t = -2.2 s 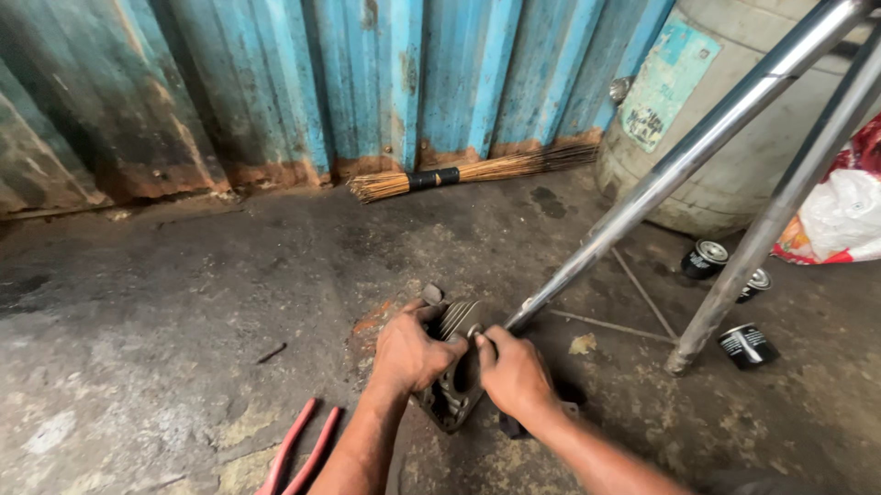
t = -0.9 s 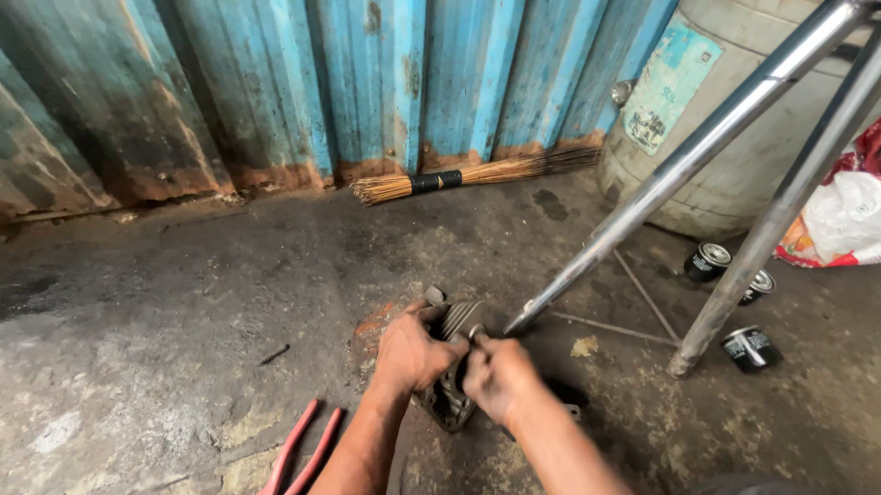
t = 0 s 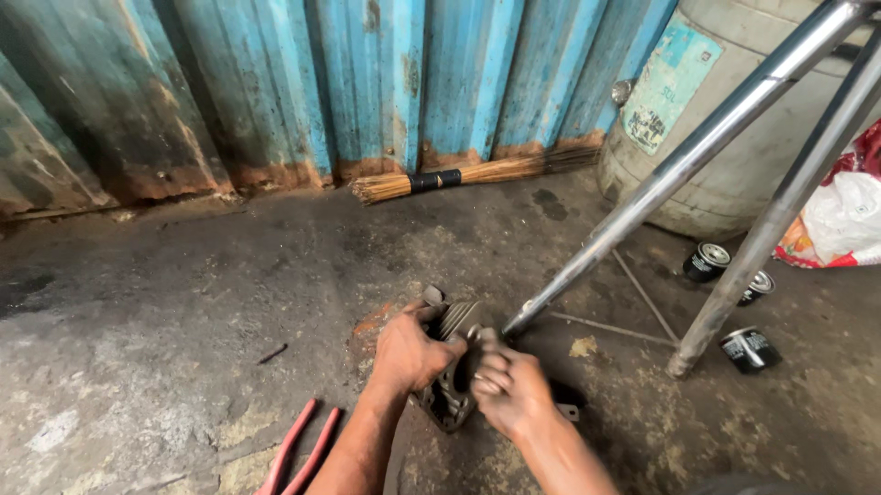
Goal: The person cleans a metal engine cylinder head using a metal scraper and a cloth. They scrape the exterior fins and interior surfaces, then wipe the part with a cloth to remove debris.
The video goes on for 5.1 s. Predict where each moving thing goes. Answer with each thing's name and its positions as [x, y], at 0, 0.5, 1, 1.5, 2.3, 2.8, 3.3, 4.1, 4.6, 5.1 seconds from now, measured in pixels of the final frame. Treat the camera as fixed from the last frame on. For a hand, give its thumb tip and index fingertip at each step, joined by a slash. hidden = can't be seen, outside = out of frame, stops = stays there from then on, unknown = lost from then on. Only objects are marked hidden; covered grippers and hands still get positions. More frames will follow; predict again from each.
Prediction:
thin metal scraper: [505, 339] [532, 344] [507, 342] [481, 341] [480, 341] [480, 339] [481, 337] hidden hidden hidden
right hand: [499, 342]/[494, 338] [528, 352]/[525, 317] [523, 335]/[520, 341] [487, 346]/[485, 332] [479, 339]/[479, 341] [492, 353]/[484, 335] [493, 340]/[490, 330] [483, 332]/[482, 323] [525, 338]/[507, 339] [509, 395]/[497, 370]

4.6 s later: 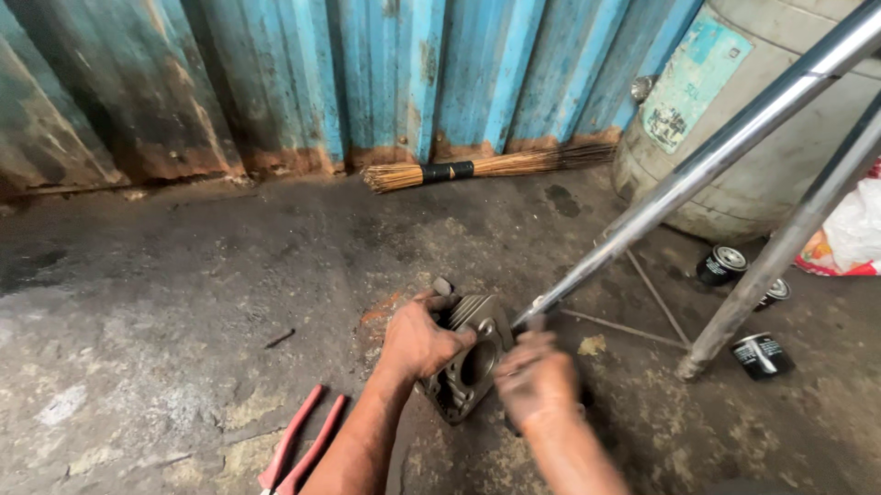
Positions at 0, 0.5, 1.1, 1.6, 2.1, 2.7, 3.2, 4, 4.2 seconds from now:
right hand: [536, 334]/[518, 334] [519, 390]/[507, 365] [475, 409]/[477, 398] [476, 405]/[474, 392] [495, 378]/[489, 395] [481, 400]/[484, 392] [478, 393]/[481, 402] stops

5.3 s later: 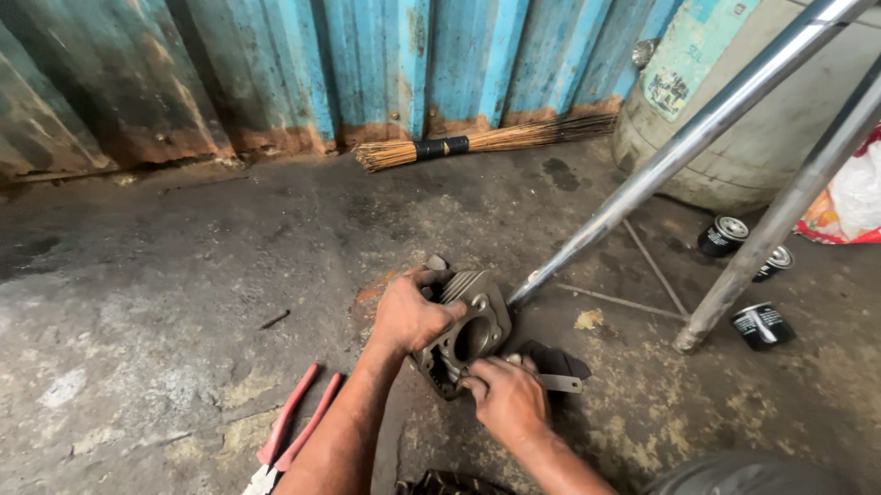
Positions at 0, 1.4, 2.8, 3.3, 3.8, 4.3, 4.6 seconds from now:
finned metal engine cylinder: [461, 331] [461, 332] [442, 331] [423, 341] [425, 335] [430, 320] [420, 328]
thin metal scraper: [464, 374] [462, 369] [491, 422] stops
dark striped cloth: [447, 484] [447, 484] hidden [434, 275] [429, 264] [486, 298] [431, 236]
left hand: [462, 307]/[443, 276] [461, 307]/[442, 275] [422, 298]/[420, 275] [420, 301]/[418, 285] [408, 299]/[404, 286] [402, 293]/[397, 282] [404, 291]/[396, 285]
right hand: [467, 370]/[471, 372] [473, 370]/[471, 372] [522, 333]/[514, 290] [448, 308]/[441, 264] [445, 276]/[459, 261] [496, 301]/[501, 308] [441, 280]/[443, 245]

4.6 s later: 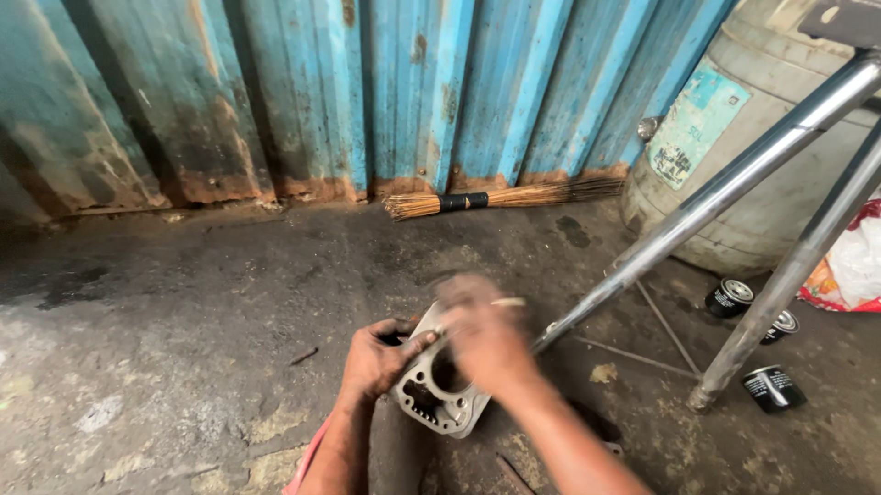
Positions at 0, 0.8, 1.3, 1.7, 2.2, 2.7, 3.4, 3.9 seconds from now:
finned metal engine cylinder: [440, 374] [430, 357] [442, 342] [446, 349] [441, 346] [492, 306] [430, 333] [441, 329]
dark striped cloth: [461, 289] [445, 297] [494, 376] [454, 346] [505, 389] [508, 407] [543, 384] [492, 389]
left hand: [428, 338]/[418, 332] [411, 320]/[405, 333] [394, 313]/[385, 320] [404, 311]/[388, 318] [431, 331]/[410, 340] [476, 344]/[461, 267] [413, 333]/[385, 343] [432, 321]/[386, 321]
right hand: [466, 330]/[468, 297] [442, 329]/[460, 308] [479, 322]/[479, 302] [471, 384]/[460, 355] [503, 407]/[506, 382] [546, 336]/[537, 316] [556, 341]/[551, 340] [525, 353]/[521, 356]

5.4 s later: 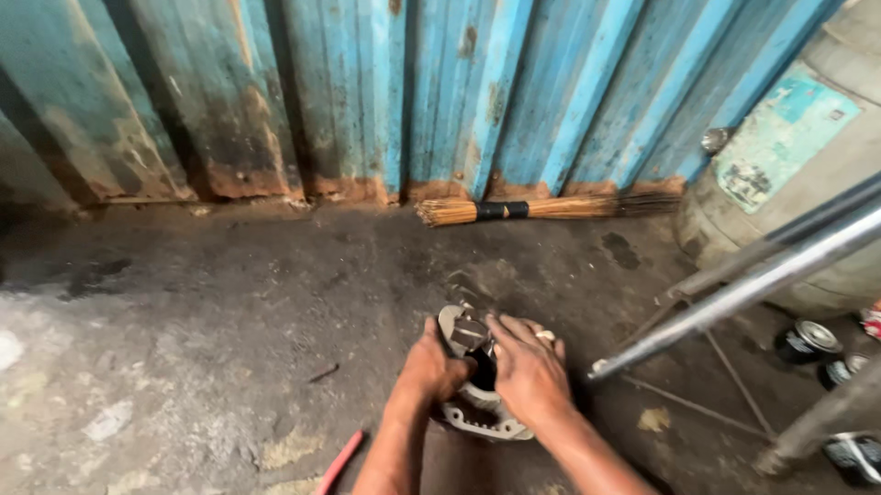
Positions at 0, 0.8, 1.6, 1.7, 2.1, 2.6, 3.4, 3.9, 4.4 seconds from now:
finned metal engine cylinder: [479, 377] [498, 413] [491, 371] [485, 370] [473, 366] [475, 372] [473, 385] [486, 390] [457, 389]
dark striped cloth: [471, 323] [500, 338] [426, 341] [445, 351] [462, 412] [540, 389] [503, 420] [528, 429] [642, 393]
left hand: [470, 371]/[424, 324] [472, 400]/[460, 343] [417, 336]/[431, 345] [416, 332]/[424, 341] [455, 347]/[410, 341] [459, 359]/[413, 338] [465, 372]/[433, 341] [478, 381]/[411, 362] [432, 389]/[458, 392]
right hand: [493, 355]/[489, 323] [498, 335]/[496, 317] [435, 379]/[435, 344] [459, 427]/[446, 387] [484, 430]/[473, 411] [543, 423]/[542, 408] [509, 369]/[526, 343] [548, 425]/[549, 388] [678, 375]/[693, 341]

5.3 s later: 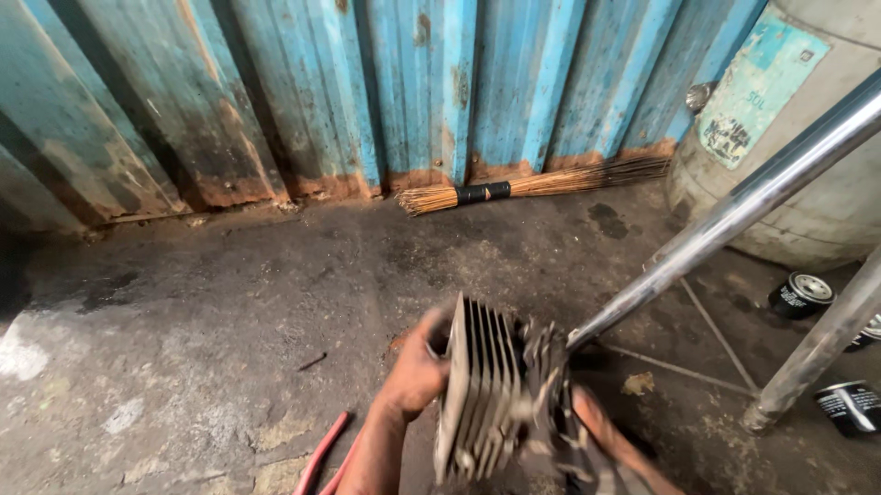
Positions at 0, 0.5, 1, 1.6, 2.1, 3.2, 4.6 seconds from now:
finned metal engine cylinder: [485, 388] [490, 334] [480, 330] [462, 325] [487, 361] [442, 321] [441, 329]
dark striped cloth: [551, 399] [530, 365] [612, 341] [423, 429] [510, 332] [595, 344] [529, 405]
left hand: [478, 358]/[460, 306] [491, 312]/[473, 329] [450, 308]/[445, 303] [435, 302]/[428, 296] [424, 311]/[440, 325] [353, 317]/[380, 305] [383, 341]/[405, 316]
right hand: [552, 373]/[547, 383] [546, 353]/[559, 335] [595, 338]/[602, 323] [499, 383]/[488, 379] [529, 360]/[520, 331] [601, 303]/[592, 299] [531, 398]/[547, 369]

